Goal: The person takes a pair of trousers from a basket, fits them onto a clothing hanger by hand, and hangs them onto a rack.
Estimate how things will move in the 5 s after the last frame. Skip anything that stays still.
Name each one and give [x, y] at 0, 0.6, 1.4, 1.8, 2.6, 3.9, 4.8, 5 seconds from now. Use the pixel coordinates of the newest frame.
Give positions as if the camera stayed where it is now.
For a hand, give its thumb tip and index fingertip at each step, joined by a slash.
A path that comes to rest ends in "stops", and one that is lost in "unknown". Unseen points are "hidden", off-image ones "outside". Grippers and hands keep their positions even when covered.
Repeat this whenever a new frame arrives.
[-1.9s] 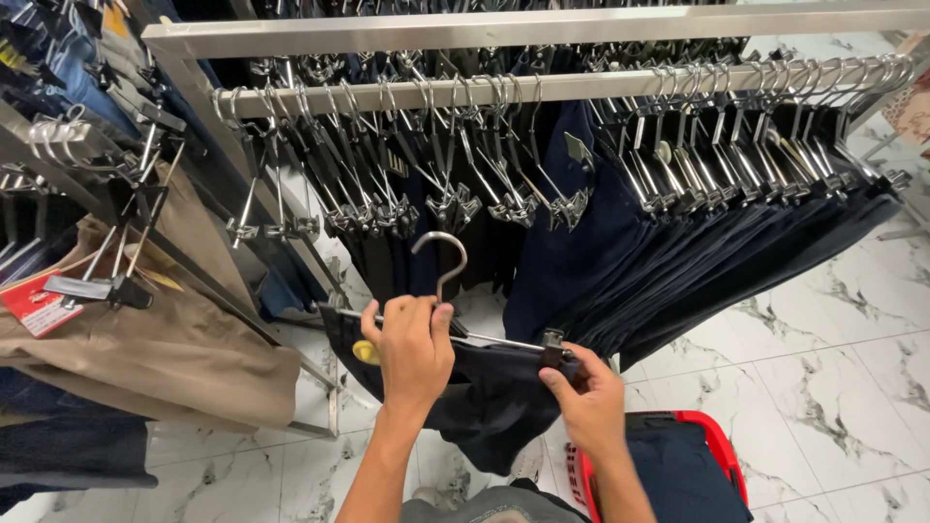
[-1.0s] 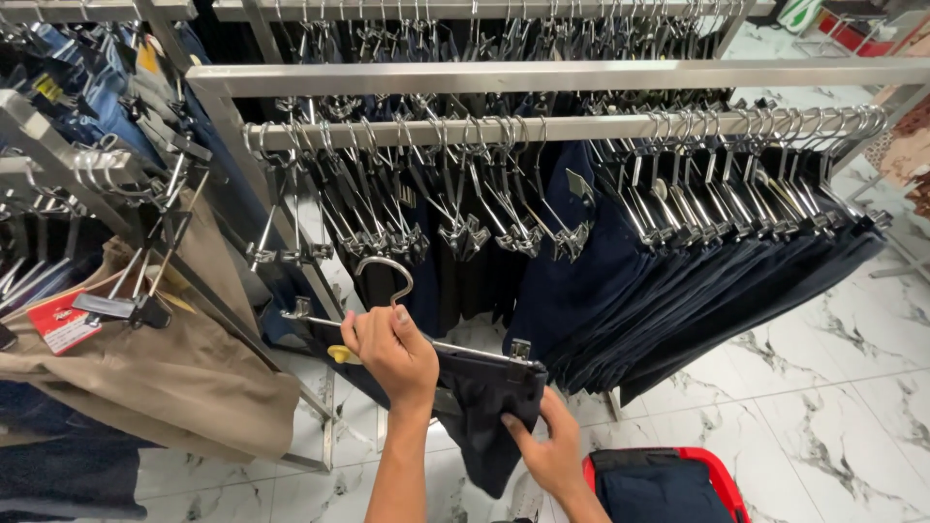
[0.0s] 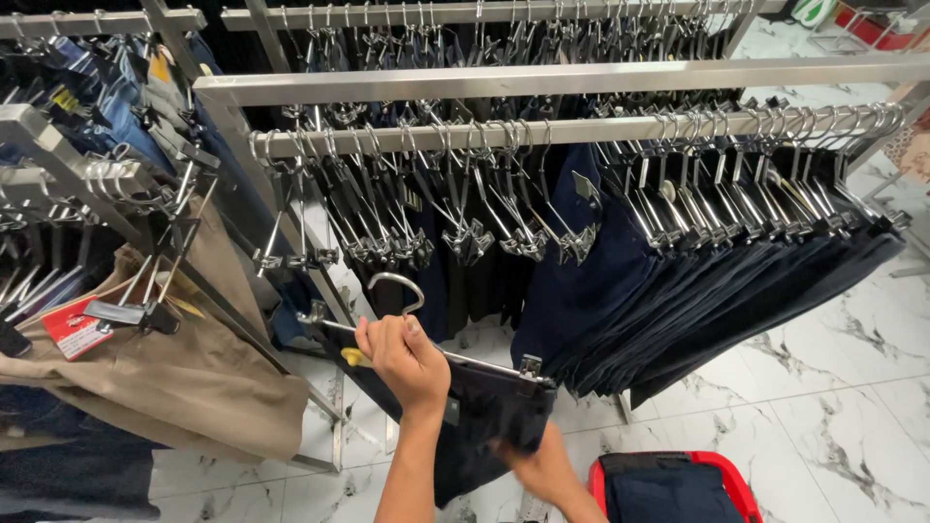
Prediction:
dark navy trousers: [474, 418] [481, 415] [480, 422] [470, 425] [452, 421] [460, 419] [456, 432] [472, 432]
metal clip hanger: [416, 343] [419, 339] [417, 342] [409, 345] [394, 357] [394, 355] [410, 360] [405, 367]
left hand: [407, 326]/[417, 346] [394, 329]/[421, 333] [399, 327]/[420, 333] [367, 337]/[401, 346] [343, 351]/[386, 357] [351, 345]/[390, 358] [369, 343]/[407, 362] [363, 349]/[400, 368]
right hand: [495, 440]/[497, 439] [499, 439]/[500, 427] [489, 476]/[489, 469] [497, 457]/[506, 427] [500, 452]/[498, 434] [507, 434]/[501, 415] [490, 483]/[482, 471] [525, 452]/[520, 406]

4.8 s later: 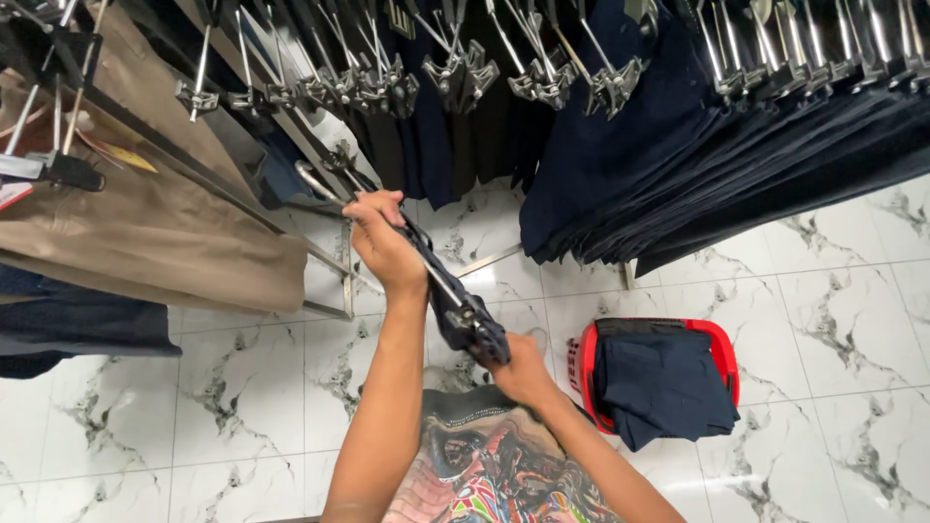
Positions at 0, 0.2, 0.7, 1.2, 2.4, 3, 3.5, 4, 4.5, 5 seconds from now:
dark navy trousers: [450, 305] [467, 306] [464, 305] [491, 310] [574, 301] [567, 299] [561, 305] [569, 292] stops
metal clip hanger: [395, 230] [388, 237] [386, 230] [426, 254] [749, 269] [769, 264] [743, 253] [736, 261] [753, 266] [746, 268]
left hand: [343, 208]/[392, 231] [334, 216]/[383, 239] [323, 213]/[375, 230] [437, 235]/[438, 256] [541, 328]/[529, 320] [516, 337]/[511, 313] [523, 366]/[527, 344] [519, 351]/[534, 319] [512, 320]/[520, 277] [512, 312]/[507, 280]
right hand: [486, 348]/[478, 338] [524, 323]/[522, 279] [483, 351]/[483, 358] [606, 297]/[569, 281] [735, 263]/[728, 271] [771, 267]/[746, 261] [730, 253]/[721, 246] [722, 263]/[719, 257] [750, 266]/[734, 265] [750, 267]/[734, 268]

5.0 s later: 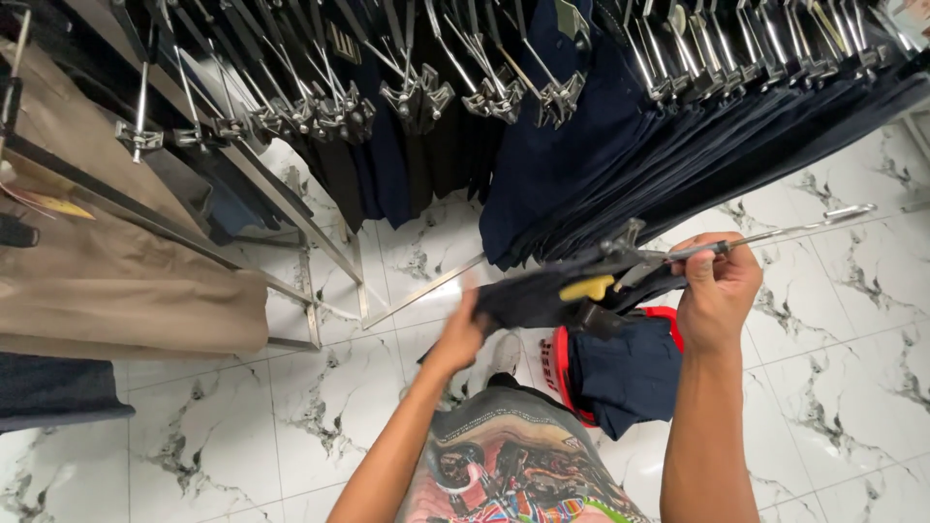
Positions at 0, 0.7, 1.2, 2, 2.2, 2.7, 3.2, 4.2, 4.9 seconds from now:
dark navy trousers: [549, 295] [534, 302] [516, 308] [532, 299] [539, 305] [538, 298] [511, 280] [526, 331] [540, 320]
metal clip hanger: [700, 251] [683, 253] [665, 254] [680, 252] [676, 247] [682, 243] [593, 267] [582, 281] [631, 284]
left hand: [489, 319]/[481, 288] [465, 318]/[446, 275] [497, 347]/[502, 339] [462, 294]/[472, 268] [507, 336]/[518, 317] [482, 300]/[485, 298] [443, 273]/[435, 265] [412, 383]/[417, 373] [461, 347]/[439, 304]
right hand: [704, 250]/[690, 253] [687, 251]/[676, 256] [665, 252]/[655, 255] [683, 251]/[672, 254] [681, 248]/[667, 248] [688, 241]/[673, 245] [591, 279]/[585, 255] [588, 292]/[582, 262] [629, 296]/[623, 265]

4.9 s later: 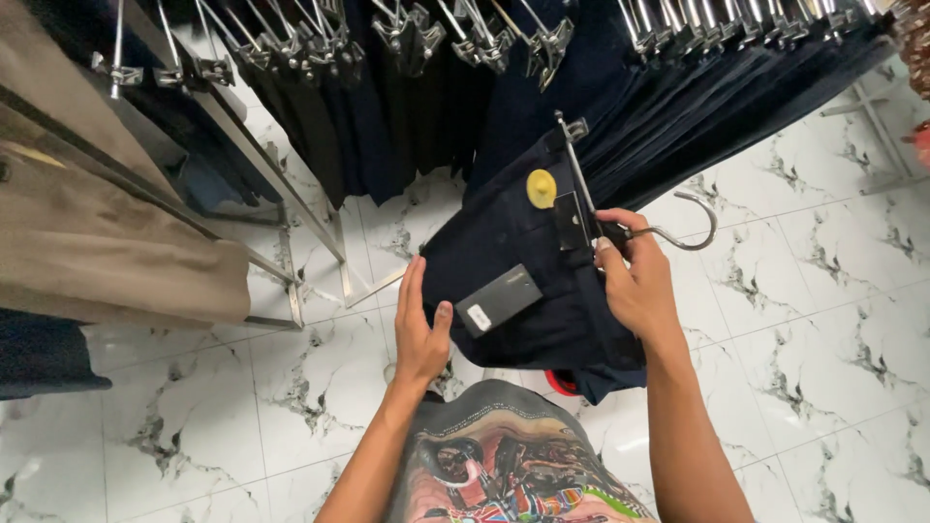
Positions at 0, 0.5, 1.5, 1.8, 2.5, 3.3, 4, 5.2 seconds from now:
dark navy trousers: [520, 269] [534, 265] [561, 304] [573, 268] [568, 283] [526, 285] [512, 258] [483, 272]
metal clip hanger: [607, 232] [635, 231] [585, 251] [660, 221] [628, 232] [523, 245] [533, 244] [485, 258]
left hand: [444, 296]/[422, 258] [517, 336]/[468, 266] [561, 335]/[500, 241] [520, 319]/[464, 255] [517, 323]/[449, 233] [538, 249]/[507, 209] [549, 239]/[544, 203] [497, 242]/[493, 210]
right hand: [605, 243]/[600, 214] [630, 241]/[630, 211] [584, 257]/[579, 228] [658, 224]/[654, 201] [628, 235]/[620, 213] [543, 272]/[523, 231] [481, 269]/[484, 253] [482, 286]/[474, 276]

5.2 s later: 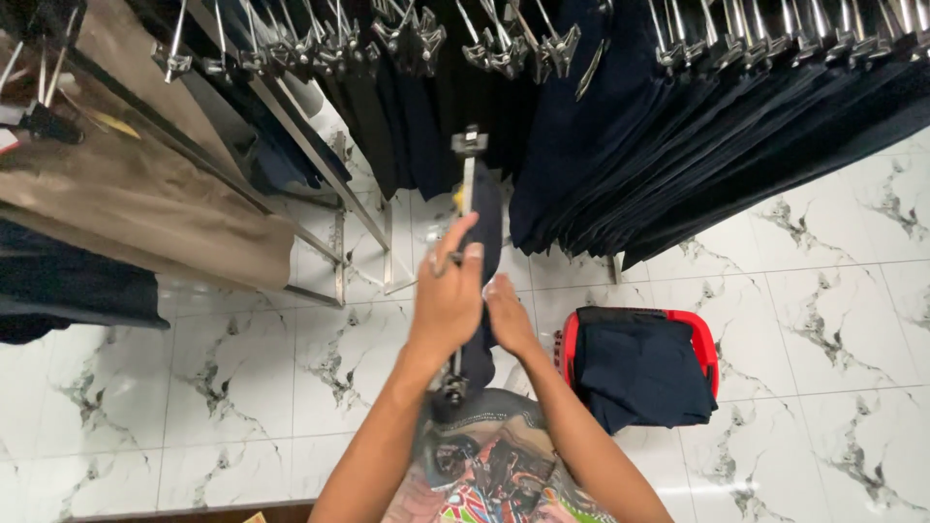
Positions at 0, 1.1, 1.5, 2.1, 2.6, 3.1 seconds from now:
dark navy trousers: [482, 276] [453, 300] [454, 308] [454, 271] [497, 317] [542, 291]
metal clip hanger: [462, 261] [505, 269] [447, 267] [487, 259] [504, 257] [589, 244]
left hand: [475, 247]/[478, 215] [522, 275]/[529, 259] [464, 264]/[464, 236] [508, 259]/[501, 226] [511, 281]/[497, 226] [471, 291]/[469, 269]
right hand: [491, 291]/[488, 280] [517, 275]/[517, 269] [549, 255]/[537, 234] [543, 242]/[534, 236] [504, 319]/[512, 238] [584, 251]/[590, 243]

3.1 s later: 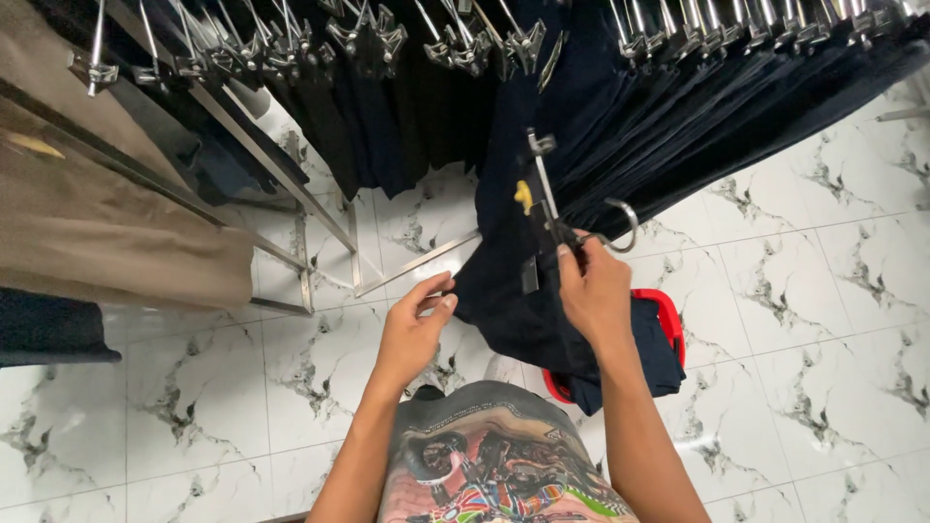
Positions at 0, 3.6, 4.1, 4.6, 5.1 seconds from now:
dark navy trousers: [523, 291] [546, 286] [542, 271] [546, 281] [552, 279]
metal clip hanger: [567, 240] [611, 248] [609, 233] [605, 242] [627, 231]
right hand: [563, 248]/[567, 239] [603, 256]/[601, 269] [603, 244]/[597, 249] [601, 251]/[600, 242] [615, 244]/[616, 235]

